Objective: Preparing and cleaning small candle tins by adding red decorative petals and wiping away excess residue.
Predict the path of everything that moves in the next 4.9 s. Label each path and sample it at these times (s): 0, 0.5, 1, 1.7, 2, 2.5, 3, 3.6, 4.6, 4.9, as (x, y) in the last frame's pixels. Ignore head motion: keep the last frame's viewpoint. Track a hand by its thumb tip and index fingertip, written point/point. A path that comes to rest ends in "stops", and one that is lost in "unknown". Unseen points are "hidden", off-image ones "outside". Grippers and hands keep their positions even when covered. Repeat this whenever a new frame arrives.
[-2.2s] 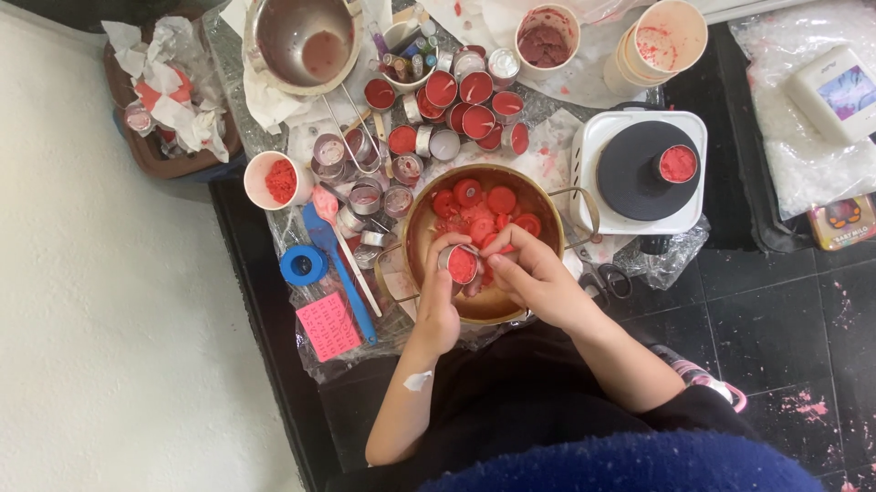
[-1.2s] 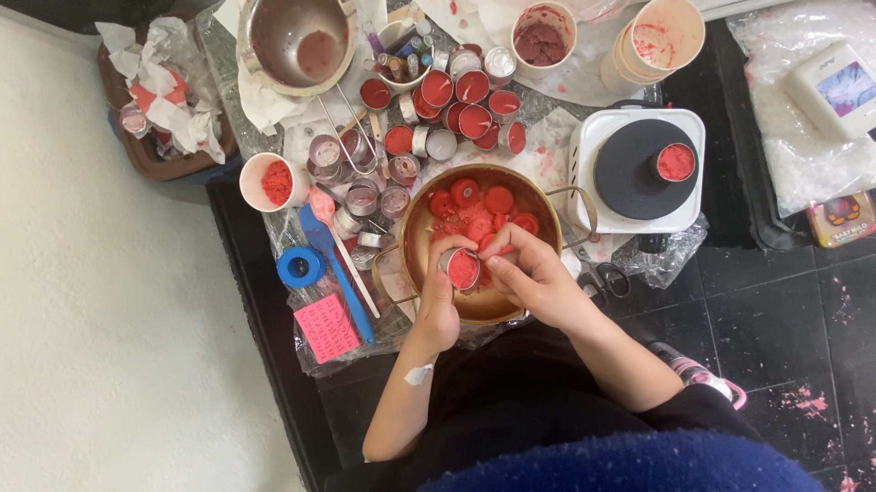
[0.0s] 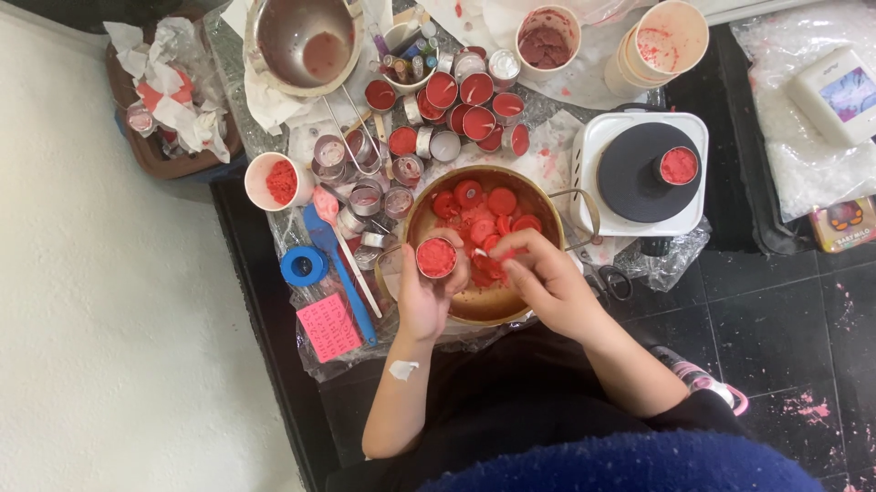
small metal tin filled with red petals: (435, 258) (439, 251) (459, 261) (461, 267) (456, 268) (464, 265) (467, 269) (471, 269) (470, 264) (481, 257)
short thin white stick: (482, 253) (483, 246) (460, 254) (456, 265) (464, 270) (470, 260) (464, 262) (470, 276) (503, 246) (495, 232)
left hand: (403, 243)/(458, 247) (406, 239)/(456, 242) (432, 252)/(466, 237) (432, 259)/(473, 247) (425, 247)/(472, 251) (439, 252)/(479, 248) (444, 253)/(484, 245) (452, 244)/(492, 254) (493, 258)/(471, 249) (480, 262)/(473, 234)
right hand: (508, 266)/(496, 255) (510, 261)/(483, 232) (483, 267)/(476, 259) (481, 276)/(478, 272) (489, 278)/(478, 273) (493, 272)/(486, 258) (488, 274)/(483, 266) (494, 281)/(490, 276) (515, 259)/(518, 244) (474, 286)/(514, 258)

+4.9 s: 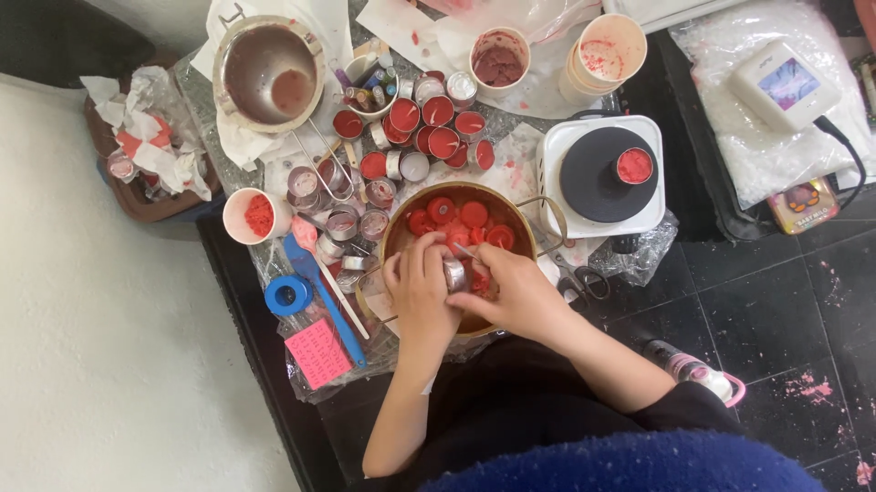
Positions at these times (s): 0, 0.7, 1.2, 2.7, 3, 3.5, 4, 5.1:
small metal tin filled with red petals: (454, 275) (471, 268) (470, 268) (457, 281) (457, 279) (445, 292) (383, 281) (367, 277)
short thin white stick: (464, 250) (490, 233) hidden hidden hidden hidden hidden hidden
left hand: (456, 280)/(446, 254) (462, 276)/(446, 240) (471, 283)/(459, 250) (453, 294)/(452, 257) (451, 288)/(441, 277) (431, 284)/(443, 269) (385, 299)/(368, 268) (362, 295)/(348, 262)
right hand: (450, 304)/(485, 273) (465, 296)/(506, 261) (475, 290)/(492, 261) (467, 301)/(486, 276) (469, 299)/(493, 278) (453, 313)/(456, 283) (459, 262)/(476, 254) (478, 177)/(486, 150)

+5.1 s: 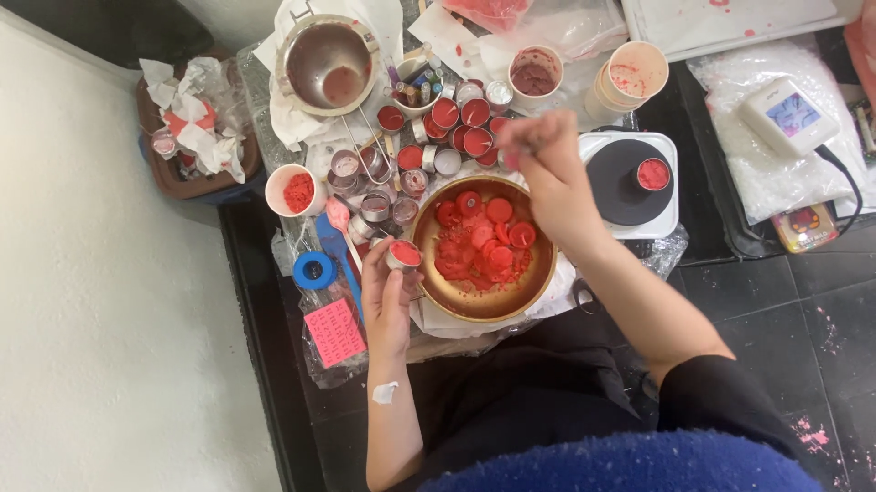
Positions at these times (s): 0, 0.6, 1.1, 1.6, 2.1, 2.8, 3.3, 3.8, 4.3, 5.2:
small metal tin filled with red petals: (404, 256) (322, 273) (337, 266) (394, 246) (702, 202) outside outside hidden hidden outside
left hand: (398, 271)/(388, 240) (323, 291)/(302, 265) (336, 280)/(319, 257) (411, 263)/(359, 213) (685, 235)/(719, 129) outside outside outside outside outside
right hand: (521, 164)/(535, 136) (372, 199)/(378, 189) (371, 242)/(378, 233) (442, 254)/(426, 225) (827, 258)/(861, 206) outside outside outside outside outside

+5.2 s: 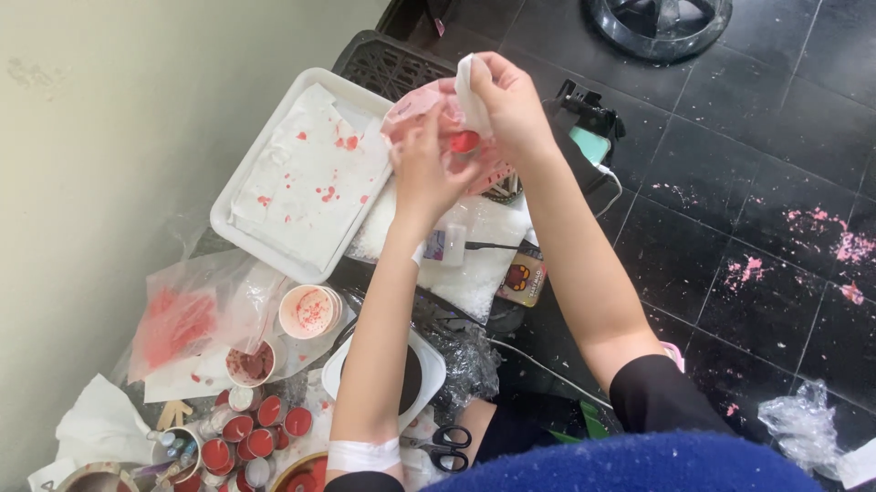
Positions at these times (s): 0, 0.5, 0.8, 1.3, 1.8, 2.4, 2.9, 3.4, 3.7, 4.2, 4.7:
small metal tin filled with red petals: (464, 144) (409, 119) (365, 121) (369, 135) (358, 142) (365, 179) (274, 395) (275, 427) (276, 446) (277, 477) (276, 478)
white paper tissue: (472, 96) (390, 92) (345, 85) (365, 114) (361, 108) (345, 156) (236, 342) (255, 485) (271, 466) (263, 443) (253, 453)
pink plastic bag of tissues: (438, 130) (466, 150) (467, 152) (476, 132) (459, 137) (470, 123) (425, 88) stops
left hand: (483, 165)/(444, 101) (403, 127)/(414, 107) (351, 132)/(368, 107) (362, 142)/(370, 122) (325, 134)/(345, 115) (345, 182)/(362, 168) (282, 416)/(237, 387) (304, 479)/outside (307, 472)/outside (301, 470)/outside (299, 473)/outside
right hand: (473, 58)/(459, 67) (488, 66)/(467, 61) (466, 83)/(452, 77) (460, 93)/(452, 87) (474, 103)/(466, 83) (476, 109)/(469, 76) (265, 341)/(257, 313) (294, 453)/(278, 445) (310, 443)/(304, 447) (301, 425)/(297, 430) (291, 445)/(271, 434)

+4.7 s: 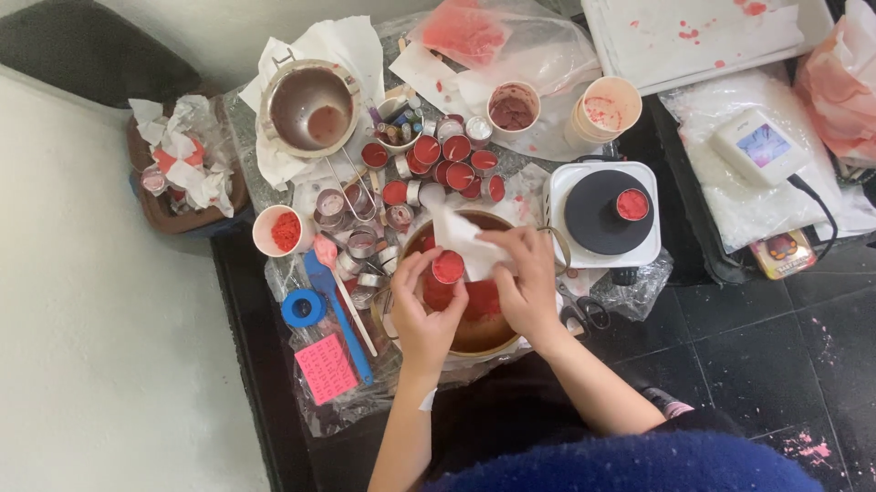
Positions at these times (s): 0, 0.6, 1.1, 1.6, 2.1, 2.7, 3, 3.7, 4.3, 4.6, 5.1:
small metal tin filled with red petals: (448, 268) (454, 270) (455, 273) hidden hidden hidden hidden (509, 250) (611, 217) (608, 209) (608, 209)
white paper tissue: (463, 235) (485, 315) (504, 235) (469, 245) (467, 259) (488, 246) (501, 239) (673, 246) (752, 249) (614, 235) (490, 254)
left hand: (462, 282)/(419, 252) (472, 286)/(436, 259) (472, 288)/(430, 266) (473, 288)/(448, 254) (481, 291)/(457, 267) (474, 286)/(465, 244) (490, 295)/(476, 252) (531, 262)/(505, 225) (614, 242)/(610, 189) (444, 250)/(448, 254) (380, 305)/(367, 280)
right hand: (491, 260)/(490, 237) (465, 291)/(468, 275) (522, 248)/(532, 226) (478, 278)/(477, 254) (487, 292)/(479, 276) (487, 274)/(483, 250) (494, 268)/(489, 253) (655, 255)/(661, 243) (725, 258)/(743, 240) (612, 250)/(626, 221) (500, 270)/(493, 243)

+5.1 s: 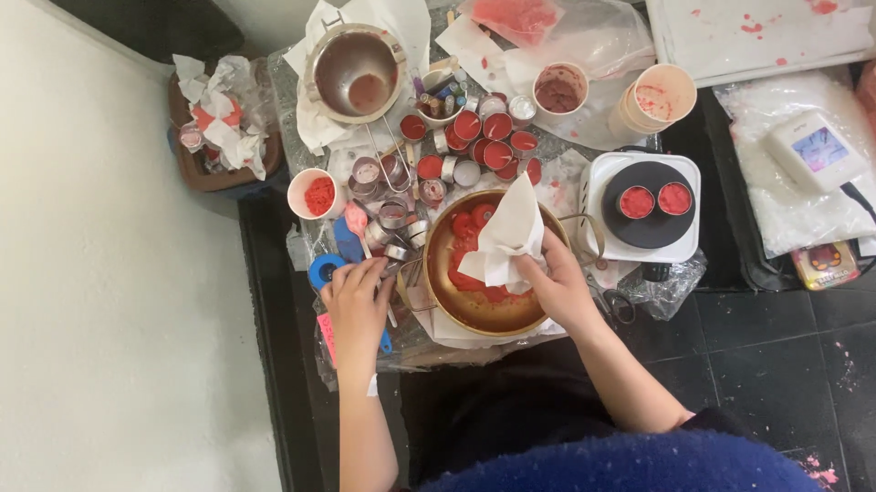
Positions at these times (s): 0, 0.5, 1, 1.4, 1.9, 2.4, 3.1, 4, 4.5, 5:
white paper tissue: (506, 241) (487, 244) (482, 240) (502, 246) (479, 257) (488, 266) (474, 280) (497, 264) (496, 265) (503, 250)
small metal tin with dark red wax: (386, 269) (392, 263) hidden hidden hidden hidden hidden (410, 280) (369, 287) (415, 281)
left hand: (391, 284)/(381, 258) (377, 266)/(376, 246) (501, 296)/(484, 253) (494, 288)/(489, 249) (483, 270)/(466, 233) (486, 281)/(457, 230) (490, 279)/(459, 232) (430, 291)/(389, 256) (390, 294)/(353, 283) (420, 295)/(387, 284)
right hand: (516, 257)/(510, 230) (500, 259)/(489, 232) (504, 259)/(484, 253) (498, 271)/(491, 260) (492, 281)/(482, 253) (497, 290)/(490, 234) (497, 283)/(482, 248) (511, 257)/(500, 243) (512, 259)/(500, 244) (515, 252)/(506, 238)

